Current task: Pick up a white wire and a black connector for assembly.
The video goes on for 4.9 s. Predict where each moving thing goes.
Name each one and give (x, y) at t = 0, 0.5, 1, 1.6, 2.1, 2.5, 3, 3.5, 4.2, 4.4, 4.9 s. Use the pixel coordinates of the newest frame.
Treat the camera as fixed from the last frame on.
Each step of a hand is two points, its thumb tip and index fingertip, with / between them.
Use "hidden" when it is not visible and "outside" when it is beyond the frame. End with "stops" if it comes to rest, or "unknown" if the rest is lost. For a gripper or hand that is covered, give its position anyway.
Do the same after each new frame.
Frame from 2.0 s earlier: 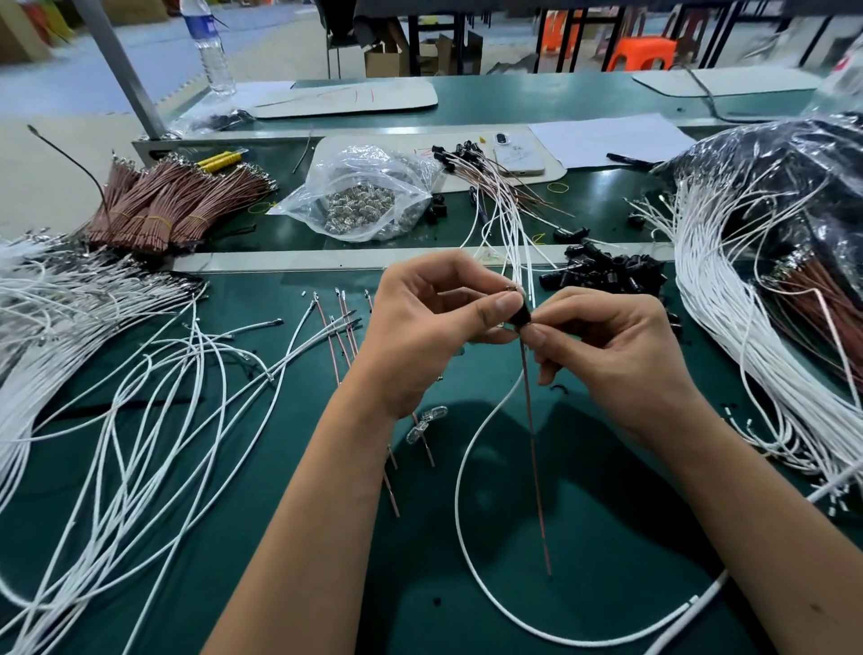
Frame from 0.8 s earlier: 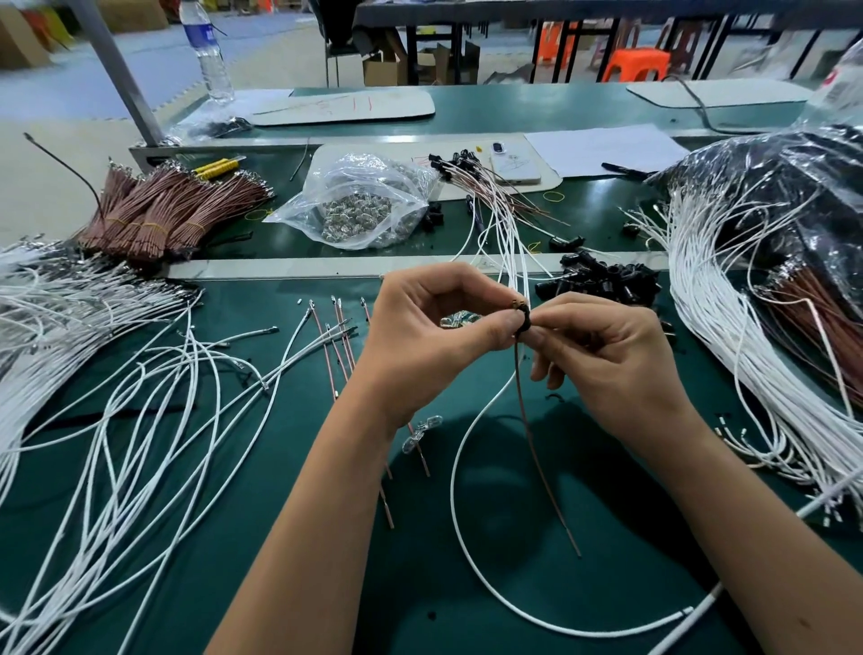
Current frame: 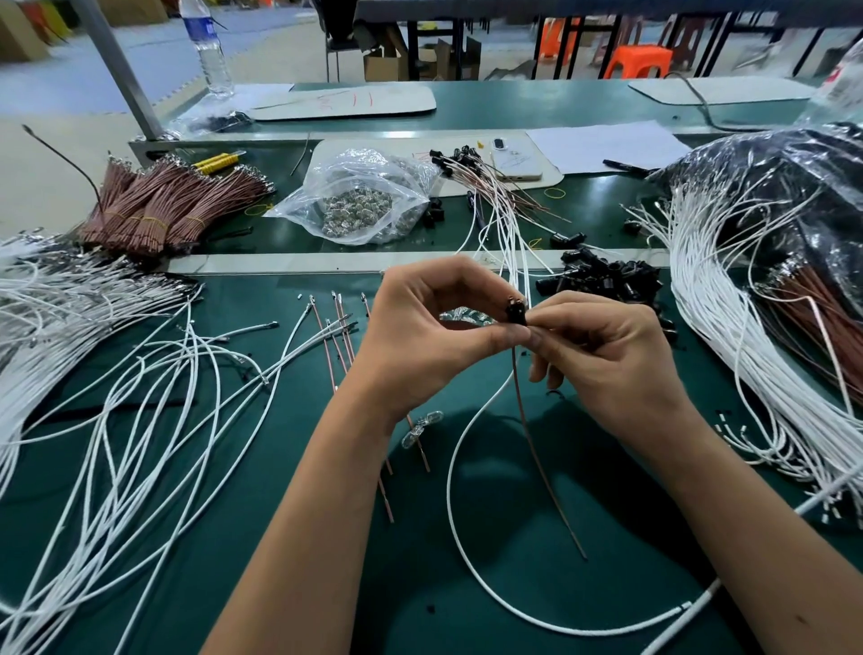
black connector with white and brown wires attached: (515, 312) (516, 309) (516, 307) (508, 315) (525, 317) (525, 314) (518, 322) (542, 307) (340, 210) (337, 212) (411, 236)
left hand: (525, 335)/(507, 306) (525, 333)/(504, 310) (526, 338)/(509, 304) (517, 337)/(487, 307) (522, 349)/(498, 332) (523, 350)/(503, 331) (507, 340)/(497, 323) (520, 348)/(504, 327) (354, 233)/(376, 219) (355, 235)/(370, 225) (417, 263)/(414, 243)
right hand: (517, 331)/(512, 329) (519, 335)/(517, 333) (517, 334)/(516, 340) (530, 325)/(511, 312) (514, 332)/(527, 320) (515, 327)/(527, 320) (515, 324)/(520, 315) (535, 310)/(541, 306) (421, 405)/(422, 387) (401, 456)/(391, 414) (438, 359)/(446, 341)

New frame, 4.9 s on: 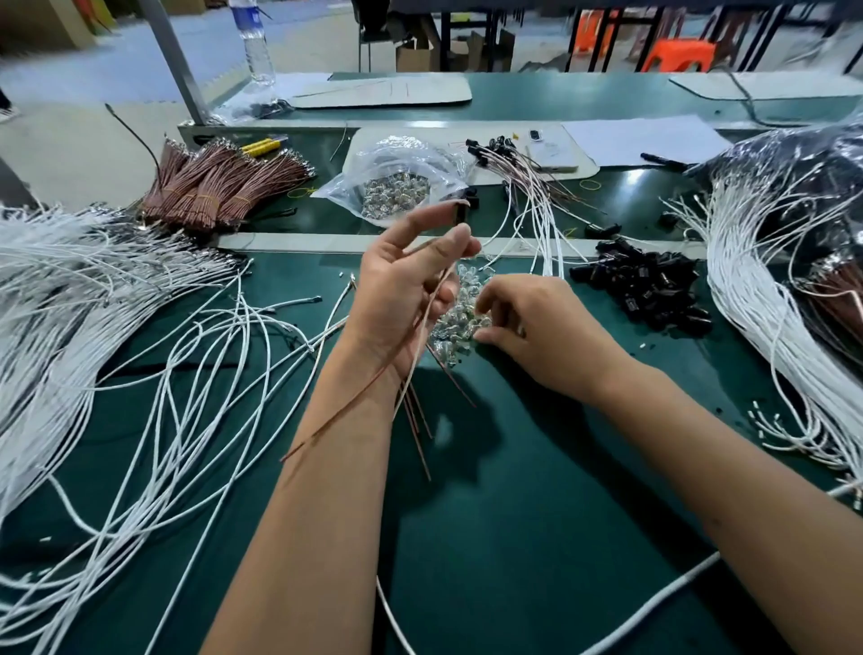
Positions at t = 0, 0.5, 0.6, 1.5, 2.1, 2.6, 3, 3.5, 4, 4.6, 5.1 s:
black connector with white and brown wires attached: (460, 213) (530, 284) (537, 295) (529, 308) (532, 315) (531, 321) (543, 312) (562, 308) (557, 315) (563, 305) (541, 200)
small clear bulb: (483, 321) (569, 292) (588, 285) (556, 296) (558, 305) (555, 311) (568, 304) (580, 295) (573, 307) (578, 297) hidden
left hand: (465, 239)/(461, 220) (534, 300)/(531, 281) (540, 317)/(538, 293) (536, 326)/(541, 300) (541, 328)/(546, 302) (542, 332)/(546, 310) (555, 327)/(556, 305) (560, 314)/(565, 300) (559, 322)/(561, 304) (574, 316)/(559, 313) (558, 168)/(538, 177)
right hand: (475, 337)/(483, 319) (567, 290)/(583, 298) (593, 278)/(598, 284) (566, 300)/(563, 303) (565, 309)/(562, 315) (560, 314)/(562, 322) (570, 303)/(571, 313) (590, 284)/(587, 307) (576, 295)/(585, 315) (587, 284)/(590, 322) (538, 263)/(537, 289)

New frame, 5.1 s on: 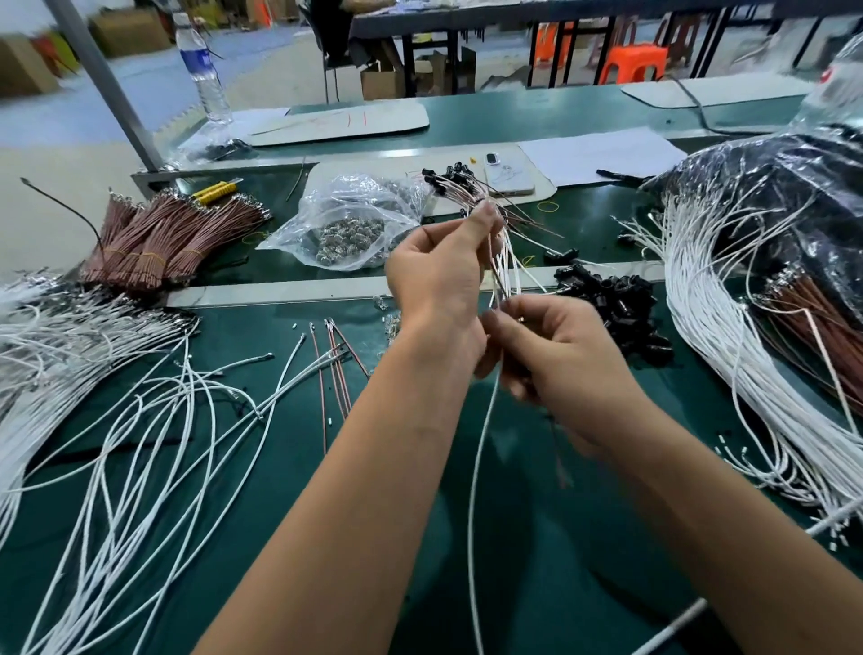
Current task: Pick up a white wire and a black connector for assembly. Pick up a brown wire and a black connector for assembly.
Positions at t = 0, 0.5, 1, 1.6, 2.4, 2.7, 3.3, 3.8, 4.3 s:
black connector with white and brown wires attached: (491, 236) (460, 144) (457, 174) (457, 174) (457, 174) (457, 174) (457, 174) (457, 174) hidden
black connector: hidden hidden hidden hidden (300, 322) (335, 323) (409, 325) (473, 327) (502, 347)
short brown wire: (356, 359) (356, 359) (356, 359) (356, 359) (356, 359) (356, 382) (392, 377) (559, 276) (631, 306)
left hand: (495, 213)/(476, 223) (507, 254)/(522, 265) (550, 271)/(535, 284) (564, 331)/(562, 318) (328, 297)/(321, 309) (310, 302)/(299, 310) (267, 294)/(261, 307) (474, 339)/(464, 334) (501, 363)/(481, 339)
right hand: (484, 313)/(484, 340) (491, 165)/(485, 185) (509, 186)/(506, 187) (591, 223)/(584, 235) (386, 405)/(413, 404) (406, 429)/(392, 439) (417, 406)/(422, 428) (548, 321)/(536, 294) (558, 317)/(564, 314)

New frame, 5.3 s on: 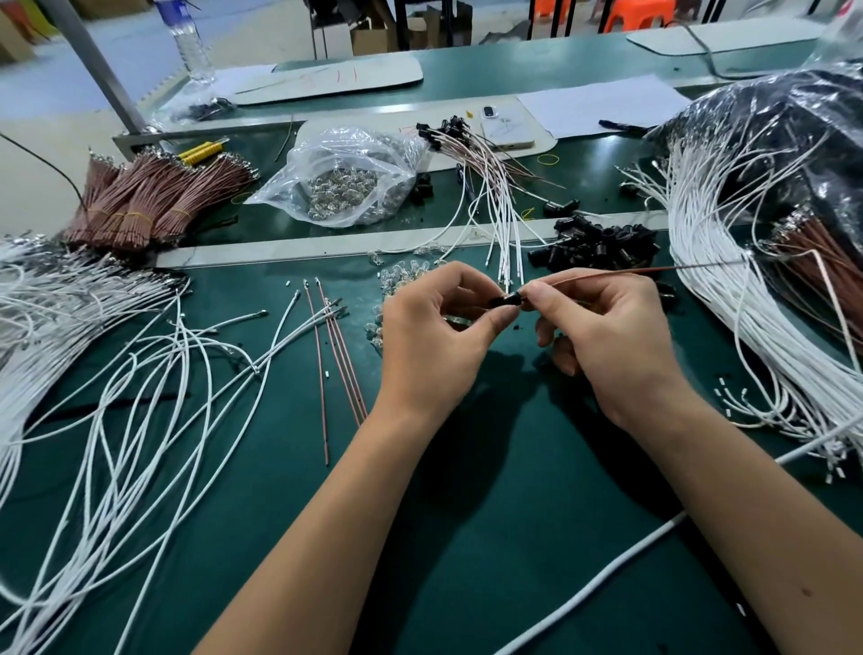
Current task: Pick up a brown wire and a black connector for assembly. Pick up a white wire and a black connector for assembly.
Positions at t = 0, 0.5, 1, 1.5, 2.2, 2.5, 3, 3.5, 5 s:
black connector: (504, 301) (521, 316) (499, 294) (389, 247) (233, 280) (243, 274) hidden hidden (492, 305)
short brown wire: (631, 271) (642, 261) (455, 237) (433, 331) (274, 400) (285, 418) (292, 427) hidden (422, 405)
long white wire: hidden hidden hidden hidden hidden (306, 306) (305, 346) (419, 214) (635, 203)
left hand: (513, 312)/(497, 305) (524, 324)/(516, 295) (492, 287)/(493, 274) (385, 247)/(382, 235) (231, 270)/(228, 266) (241, 275)/(239, 268) (251, 276)/(249, 271) (401, 286)/(391, 271) (477, 318)/(495, 300)
right hand: (530, 282)/(525, 299) (544, 259)/(510, 275) (501, 299)/(498, 321) (489, 418)/(505, 433) (304, 303)/(295, 309) (320, 269)/(312, 279) (311, 253)/(314, 268) (516, 80)/(510, 77) (581, 243)/(586, 246)

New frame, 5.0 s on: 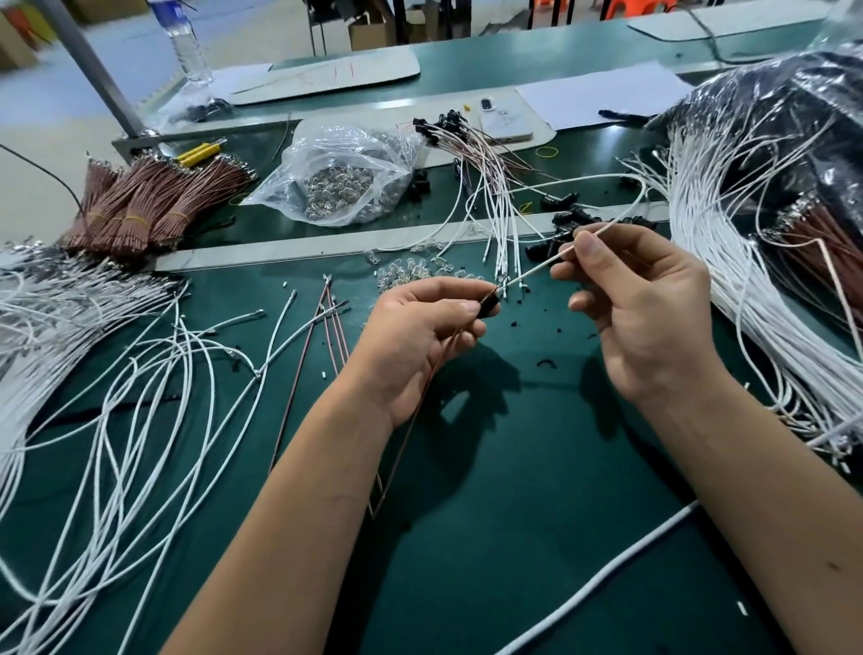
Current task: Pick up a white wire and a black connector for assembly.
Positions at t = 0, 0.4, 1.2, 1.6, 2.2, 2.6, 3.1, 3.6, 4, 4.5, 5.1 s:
black connector: (488, 303) (490, 302) (499, 272) (498, 268) (494, 279) (489, 253) (478, 269) (509, 275) (504, 289) (501, 288) (499, 280)
short brown wire: (419, 405) (419, 407) (447, 375) (443, 404) (490, 411) (481, 384) (475, 397) (487, 413) (489, 417) (520, 423) (513, 423)
long white wire: (631, 196) (630, 196) (573, 156) (554, 167) (503, 370) (522, 419) (517, 451) (530, 459) (527, 457) (529, 463) (535, 458)
left hand: (473, 315)/(491, 298) (476, 315)/(497, 297) (488, 286)/(488, 272) (491, 280)/(483, 269) (490, 287)/(487, 271) (486, 263)/(485, 248) (474, 279)/(475, 260) (512, 291)/(503, 272) (493, 274)/(498, 273) (490, 269)/(491, 276) (491, 265)/(491, 265)
right hand: (577, 238)/(581, 241) (564, 248)/(567, 249) (488, 297)/(492, 311) (489, 330)/(492, 341) (482, 322)/(470, 371) (484, 342)/(494, 397) (481, 355)/(491, 389) (499, 316)/(501, 325) (500, 318)/(505, 326) (503, 322)/(498, 330) (499, 314)/(486, 328)

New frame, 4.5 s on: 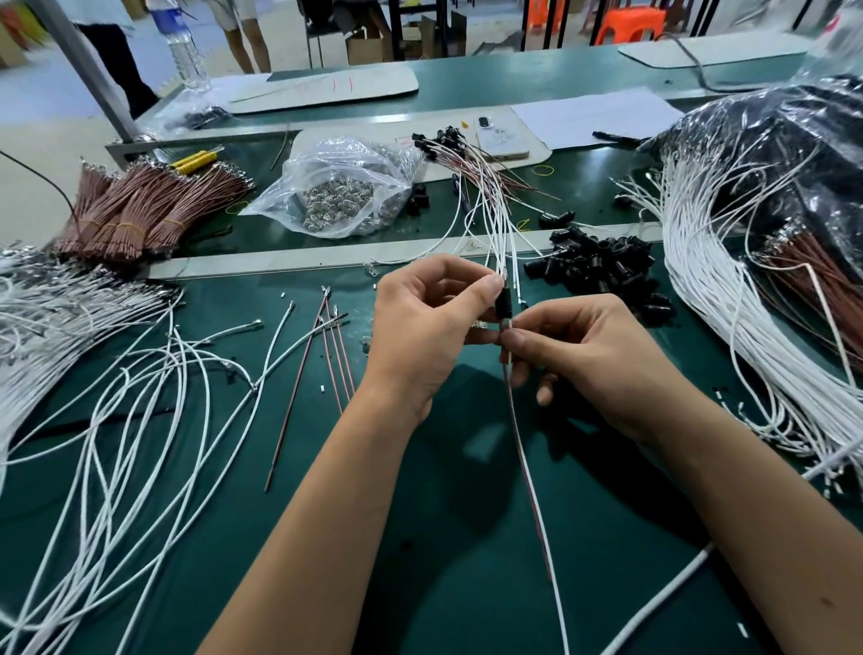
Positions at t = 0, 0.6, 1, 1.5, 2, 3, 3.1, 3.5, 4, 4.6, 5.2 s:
black connector: (503, 304) (501, 296) (503, 295) (503, 291) (502, 292) (515, 285) (516, 284) (525, 288) (520, 301) (518, 296) (516, 306)
short brown wire: (520, 439) (514, 439) (513, 438) (512, 435) (516, 436) (516, 418) (518, 417) (520, 413) (519, 413) (517, 415) (516, 422)
long white wire: (530, 479) (536, 475) (536, 474) (536, 476) (533, 477) (537, 468) (536, 467) (538, 466) (547, 471) (542, 459) (543, 466)
left hand: (492, 285)/(493, 293) (494, 282)/(494, 282) (493, 288)/(493, 282) (494, 285)/(492, 279) (495, 286)/(490, 283) (507, 287)/(507, 269) (509, 285)/(508, 269) (516, 298)/(518, 265) (516, 322)/(505, 304) (505, 327)/(511, 311) (504, 330)/(500, 319)
right hand: (505, 338)/(499, 345) (500, 330)/(488, 343) (500, 328)/(491, 335) (496, 336)/(493, 344) (497, 340)/(491, 347) (504, 336)/(501, 343) (507, 334)/(506, 341) (516, 304)/(525, 280) (514, 311)/(522, 293) (515, 312)/(517, 292) (508, 320)/(511, 298)

